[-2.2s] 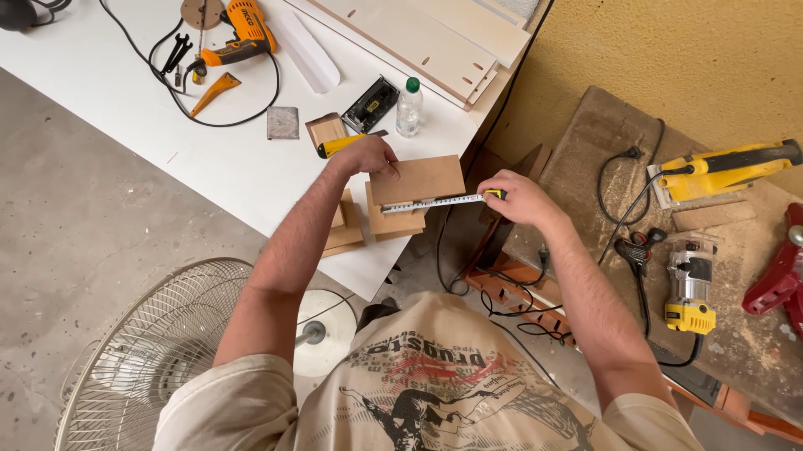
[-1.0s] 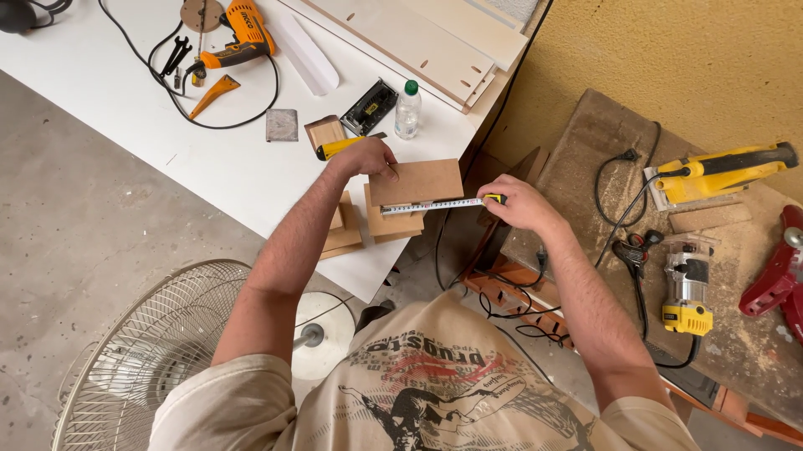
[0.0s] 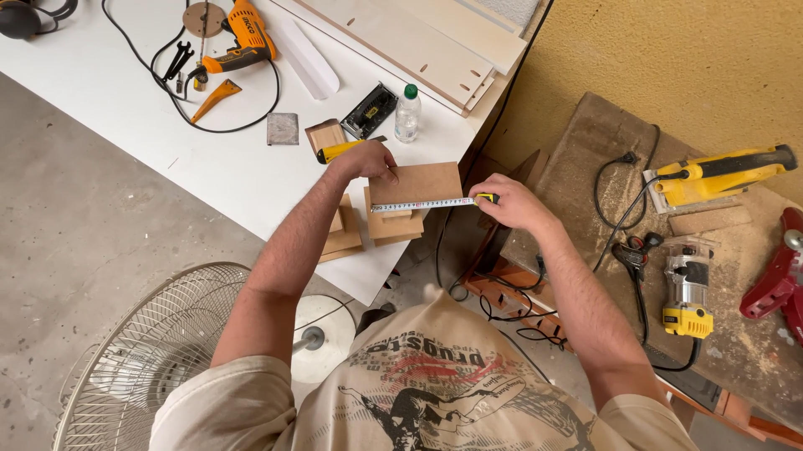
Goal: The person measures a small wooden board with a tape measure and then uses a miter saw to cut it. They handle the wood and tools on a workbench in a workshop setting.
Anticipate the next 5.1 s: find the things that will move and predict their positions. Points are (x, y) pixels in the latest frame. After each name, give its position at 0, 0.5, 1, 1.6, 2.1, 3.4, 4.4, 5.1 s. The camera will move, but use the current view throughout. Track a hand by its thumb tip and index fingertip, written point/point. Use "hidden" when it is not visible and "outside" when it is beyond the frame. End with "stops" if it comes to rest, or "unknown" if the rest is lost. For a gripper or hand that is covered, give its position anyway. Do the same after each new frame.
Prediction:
small MDF board: (417, 184) (417, 183) (416, 183) (416, 182) (417, 182) (417, 183) (414, 185) (610, 401)
yellow and black tape measure: (486, 198) (483, 193) (482, 192) (483, 193) (483, 193) (482, 193) (498, 278) outside
left hand: (397, 183)/(396, 168) (398, 183)/(395, 168) (397, 183)/(396, 168) (398, 183)/(397, 168) (398, 183)/(396, 168) (398, 184)/(396, 168) (399, 175)/(395, 163) (578, 395)/(586, 380)
right hand: (478, 201)/(468, 196) (476, 195)/(466, 191) (476, 195)/(467, 190) (477, 194)/(467, 190) (477, 194)/(467, 189) (476, 195)/(466, 189) (494, 275)/(484, 268) outside

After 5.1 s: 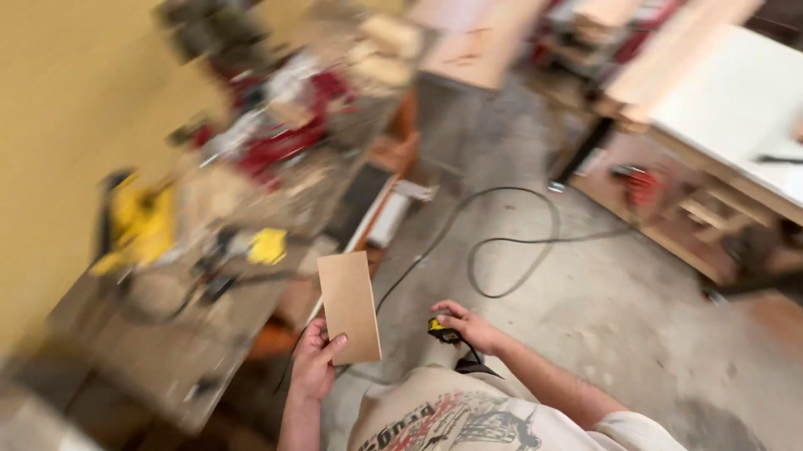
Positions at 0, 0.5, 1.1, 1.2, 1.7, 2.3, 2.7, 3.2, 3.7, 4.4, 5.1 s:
small MDF board: (349, 307) (600, 240) (684, 126) (683, 111) (651, 99) (602, 142) (533, 157) (427, 159) (353, 62) (313, 67) (313, 67)
yellow and black tape measure: (443, 330) (597, 298) (702, 181) (704, 163) (702, 118) (705, 111) stops
left hand: (343, 338)/(334, 326) (583, 264)/(584, 237) (676, 123)/(698, 144) (672, 107)/(695, 124) (635, 104)/(662, 105) (606, 139)/(590, 143) (561, 172)/(506, 173) (428, 201)/(393, 179) (366, 156)/(365, 179) (332, 178)/(328, 186) (372, 188)/(372, 191)
right hand: (438, 317)/(433, 312) (604, 286)/(592, 277) (708, 169)/(694, 169) (707, 154)/(695, 153) (690, 120)/(694, 109) (644, 96)/(640, 113) (521, 143)/(520, 154) (429, 134)/(429, 145) (368, 43)/(372, 55) (355, 105)/(354, 104) (426, 158)/(430, 162)

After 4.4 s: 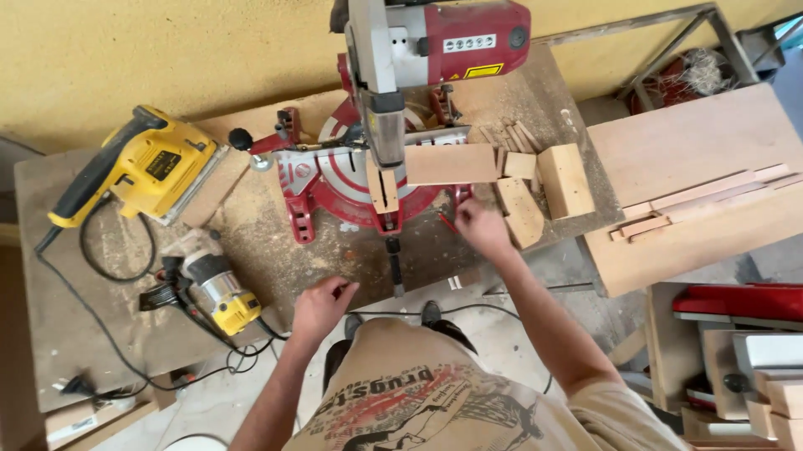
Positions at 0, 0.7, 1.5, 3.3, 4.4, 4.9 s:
left hand: (357, 287)/(348, 287) (382, 335)/(380, 333) outside outside outside outside
right hand: (458, 217)/(459, 215) (466, 332)/(467, 333) outside unknown

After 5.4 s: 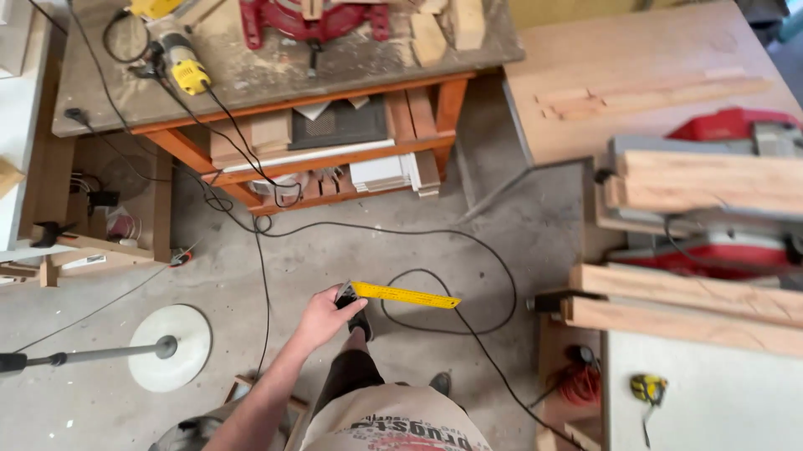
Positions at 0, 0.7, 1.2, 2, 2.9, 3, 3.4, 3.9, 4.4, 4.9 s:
small MDF board: hidden outside outside outside outside outside (326, 1) (335, 13) stops
yellow try square: (395, 296) (232, 121) (275, 44) outside outside outside (333, 0) (338, 6) stops
small brown board: (513, 379) (356, 75) (348, 66) stops
left hand: (363, 300)/(357, 295) (196, 147)/(199, 157) (229, 56)/(234, 67) (294, 14)/(286, 17) (295, 6)/(283, 5) (296, 6)/(283, 4) (293, 6)/(282, 1) (308, 24)/(288, 13) (315, 27)/(286, 14) (315, 27)/(287, 15)

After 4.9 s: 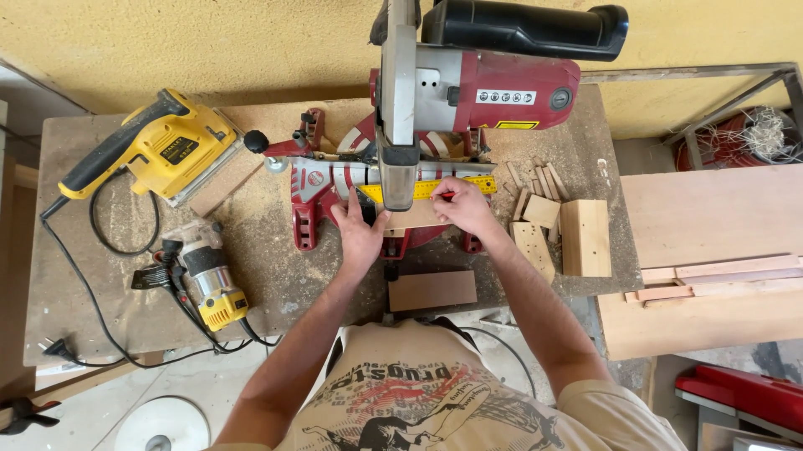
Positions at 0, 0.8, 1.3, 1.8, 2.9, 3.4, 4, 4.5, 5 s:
small MDF board: (422, 213) (421, 212) (426, 203) (426, 203) (416, 196) (407, 190) (399, 193) (397, 193) (383, 188)
yellow try square: (422, 190) (422, 190) (351, 242) (322, 287) (313, 286) (319, 274) (319, 283) stops
red pencil: (445, 197) (451, 193) (509, 221) (479, 258) (482, 266) stops
red miter saw: (398, 148) (398, 148) (398, 148) (398, 148) (398, 148) (398, 148) (398, 148) (410, 148) (395, 176)
left hand: (389, 214)/(351, 189) (388, 213)/(352, 189) (313, 253)/(289, 235) (277, 317)/(250, 304) (309, 330)/(270, 337) (315, 320)/(330, 331) (379, 223)/(378, 184) (377, 215)/(376, 180) (376, 214)/(368, 175)
right hand: (434, 202)/(432, 196) (439, 198)/(435, 193) (503, 223)/(504, 216) (475, 257)/(477, 257) (443, 221)/(448, 182) (432, 231)/(444, 208) (472, 139)/(500, 73) (468, 78)/(513, 59) (451, 199)/(456, 202)

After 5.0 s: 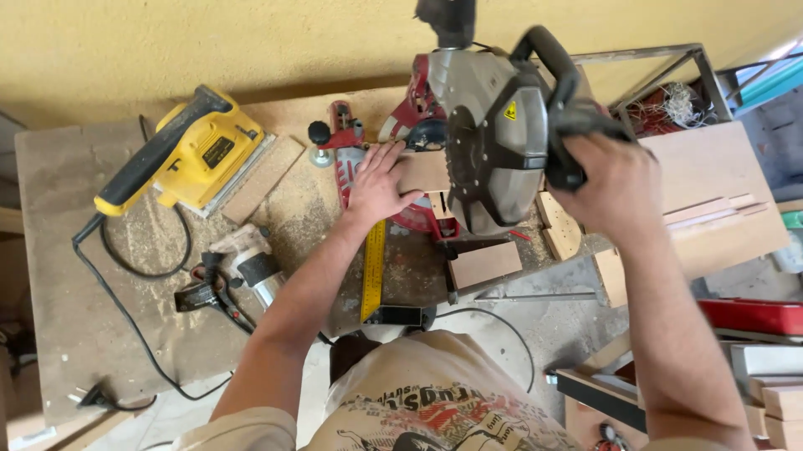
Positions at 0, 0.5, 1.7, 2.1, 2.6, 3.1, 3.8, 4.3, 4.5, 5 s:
red pencil: (519, 234) (519, 234) (519, 234) (519, 234) (519, 234) (519, 234) (515, 231) (515, 233) (515, 223) (510, 282)
red miter saw: (470, 150) (466, 155) (469, 157) (477, 146) (500, 129) (478, 124) stops
left hand: (426, 196)/(410, 160) (421, 196)/(408, 159) (408, 198)/(400, 163) (409, 199)/(399, 164) (410, 199)/(400, 165) (408, 200)/(397, 166) (400, 193)/(392, 170) (403, 192)/(388, 167) (405, 193)/(391, 169) (412, 321)/(413, 291)
right hand: (558, 159)/(565, 160) (541, 207)/(547, 182) (532, 202)/(542, 181) (559, 138)/(568, 131) (605, 28)/outside (562, 147)/(569, 144) (519, 231)/(516, 226) (509, 237)/(511, 232) (514, 232)/(515, 223) (499, 282)/(499, 276)

